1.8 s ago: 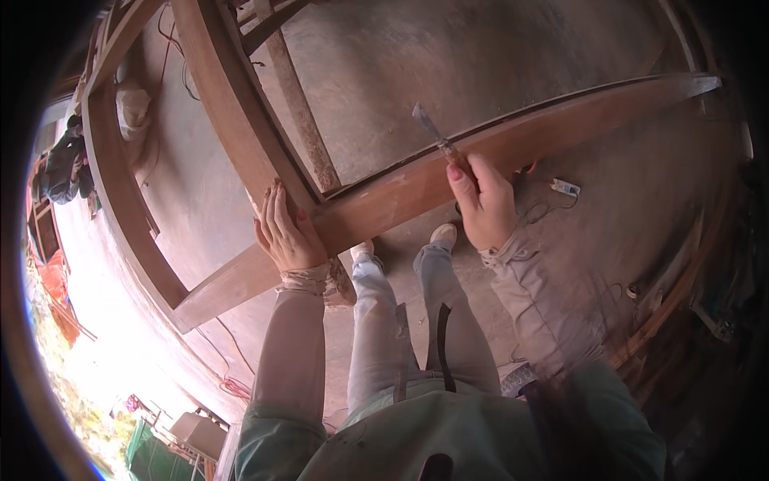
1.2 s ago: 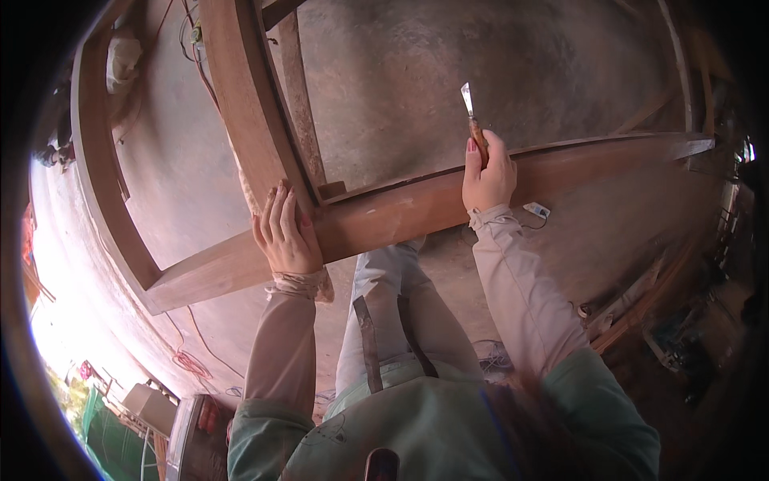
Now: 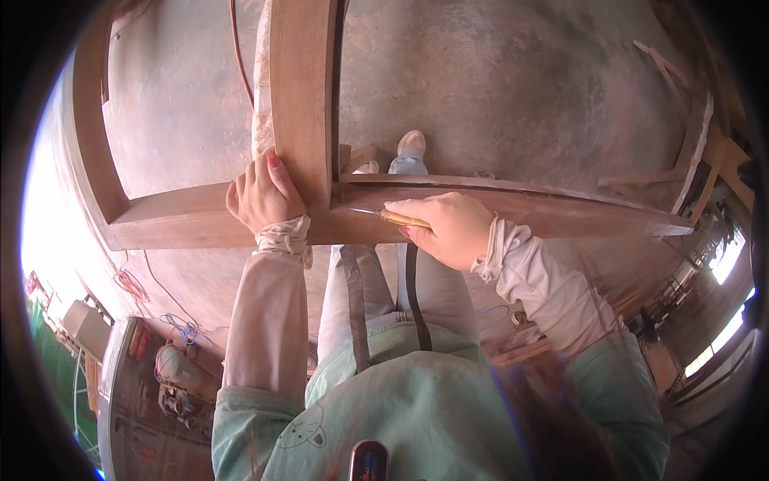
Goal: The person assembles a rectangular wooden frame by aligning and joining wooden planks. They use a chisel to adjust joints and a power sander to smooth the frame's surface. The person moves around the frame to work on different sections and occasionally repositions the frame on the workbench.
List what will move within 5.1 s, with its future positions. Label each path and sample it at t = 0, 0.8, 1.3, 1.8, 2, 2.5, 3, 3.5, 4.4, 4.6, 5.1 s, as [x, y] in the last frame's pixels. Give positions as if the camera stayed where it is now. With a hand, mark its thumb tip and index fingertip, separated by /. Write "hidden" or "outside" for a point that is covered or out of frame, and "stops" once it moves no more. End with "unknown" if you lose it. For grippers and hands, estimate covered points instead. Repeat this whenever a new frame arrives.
wooden-handled chisel: [389, 216] [372, 213] [375, 207] [376, 211] [378, 205] [384, 211] [374, 212] [365, 209] [364, 199] [363, 202] [384, 212]
right hand: [411, 227]/[393, 205] [390, 228]/[390, 220] [393, 216]/[388, 207] [393, 219]/[390, 214] [394, 212]/[393, 206] [399, 221]/[399, 216] [389, 220]/[387, 212] [384, 222]/[380, 212] [381, 215]/[377, 205] [384, 217]/[376, 207] [397, 220]/[399, 216]

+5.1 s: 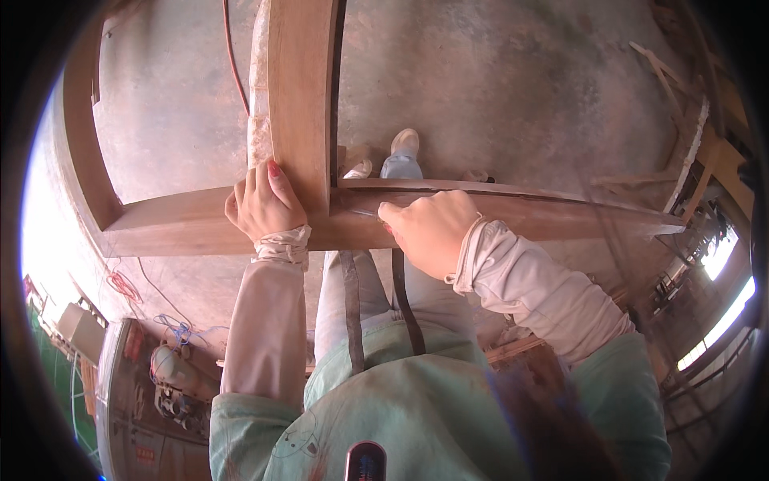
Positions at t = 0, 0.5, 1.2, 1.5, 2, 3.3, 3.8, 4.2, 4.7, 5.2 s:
wooden-handled chisel: [383, 218] [367, 202] [371, 209] [371, 197] [371, 199] [386, 203] [399, 199] [383, 199] [402, 199] [398, 197]
left hand: [273, 167]/[274, 161] [273, 167]/[274, 163] [272, 167]/[273, 163] [273, 168]/[274, 164] [273, 167]/[274, 162] [262, 169]/[257, 166] [266, 162]/[264, 158] [287, 179]/[272, 159] [452, 227]/[422, 188] [447, 217]/[412, 183]
right hand: [397, 226]/[399, 222] [384, 213]/[387, 211] [392, 223]/[385, 212] [389, 209]/[387, 204] [391, 208]/[391, 202] [397, 200]/[386, 196] [413, 202]/[403, 194] [403, 203]/[393, 195] [429, 202]/[427, 192] [420, 201]/[415, 190]

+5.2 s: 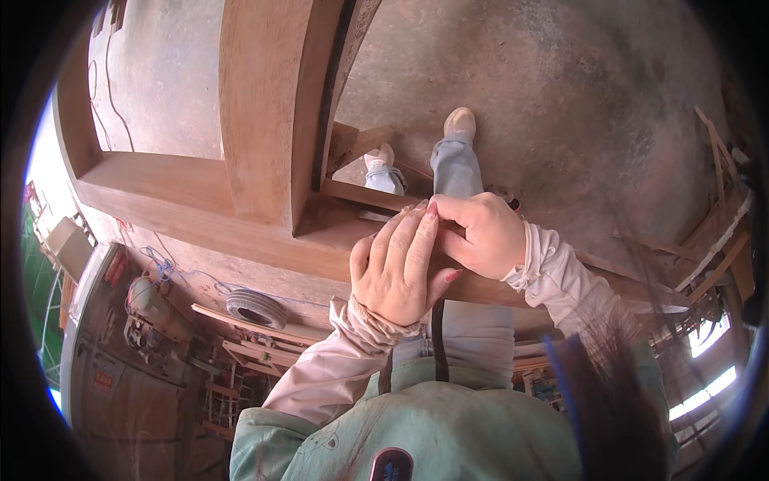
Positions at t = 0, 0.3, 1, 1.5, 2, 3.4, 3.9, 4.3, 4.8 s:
left hand: [456, 265]/[424, 210] [445, 259]/[415, 204] [444, 267]/[410, 207] [452, 278]/[417, 215] [454, 276]/[420, 211] [450, 267]/[414, 207] [450, 265]/[413, 205] [448, 263]/[403, 205] [450, 266]/[402, 206]
right hand: [428, 234]/[426, 218] [426, 227]/[421, 213] [417, 233]/[413, 217] [425, 237]/[421, 220] [426, 240]/[421, 218] [426, 235]/[418, 211] [423, 234]/[417, 211] [417, 232]/[407, 208] [417, 232]/[412, 213]

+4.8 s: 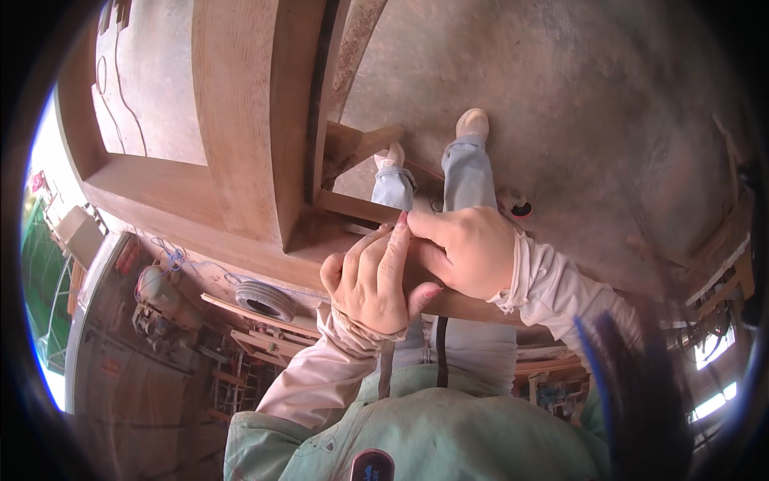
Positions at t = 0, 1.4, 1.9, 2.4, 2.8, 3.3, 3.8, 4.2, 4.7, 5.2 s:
wooden-handled chisel: [384, 236] [377, 242] [372, 235] [366, 235] [348, 234] [367, 238] [363, 237] [356, 236] [368, 242] [365, 246]
left hand: [442, 286]/[395, 221] [435, 285]/[394, 222] [431, 284]/[378, 218] [431, 287]/[382, 220] [426, 287]/[373, 220] [432, 292]/[381, 220] [428, 292]/[377, 224] [428, 292]/[382, 228] [417, 294]/[373, 229] [425, 295]/[389, 240]
right hand: [411, 248]/[407, 227] [408, 257]/[406, 233] [394, 245]/[393, 230] [397, 250]/[394, 226] [387, 249]/[385, 230] [396, 250]/[394, 232] [386, 253]/[386, 234] [390, 257]/[387, 237] [386, 259]/[384, 236] [392, 268]/[388, 244]

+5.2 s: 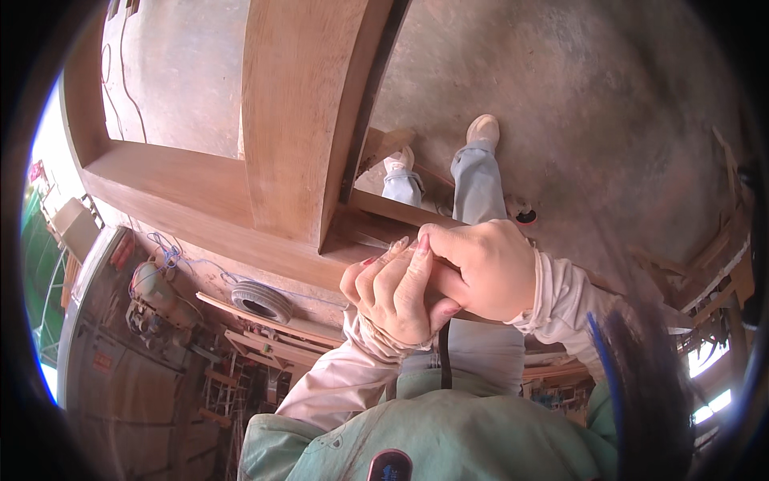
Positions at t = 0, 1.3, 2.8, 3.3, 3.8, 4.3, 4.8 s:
wooden-handled chisel: [400, 248] [380, 250] [385, 261] [387, 260] [385, 259] [378, 258] [378, 255]
left hand: [461, 299]/[426, 243] [430, 303]/[407, 244] [432, 318]/[416, 268] [419, 315]/[402, 264] [433, 323]/[412, 265] [417, 310]/[388, 265] [416, 298]/[386, 257]
right hand: [427, 271]/[423, 247] [408, 276]/[408, 247] [437, 302]/[428, 277] [420, 315]/[421, 288] [433, 308]/[429, 284] [411, 317]/[415, 291] [411, 301]/[415, 280]

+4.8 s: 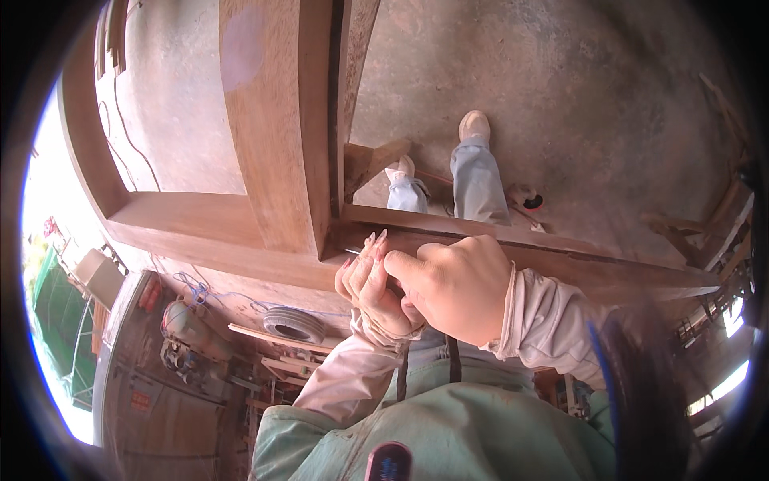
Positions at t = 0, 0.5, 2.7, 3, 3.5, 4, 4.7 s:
wooden-handled chisel: [373, 257] [371, 257] [401, 229] [373, 250] [593, 206] [627, 233] [616, 225]
left hand: [413, 290]/[380, 258] [407, 274]/[377, 255] [426, 292]/[395, 246] [419, 301]/[393, 259] [423, 295]/[416, 270] [459, 254]/[463, 237] [453, 256]/[454, 235]
right hand: [406, 293]/[405, 273] [396, 283]/[394, 267] [414, 242]/[409, 230] [403, 256]/[394, 251] [590, 235]/[597, 223] [616, 250]/[625, 248] [606, 250]/[616, 250]

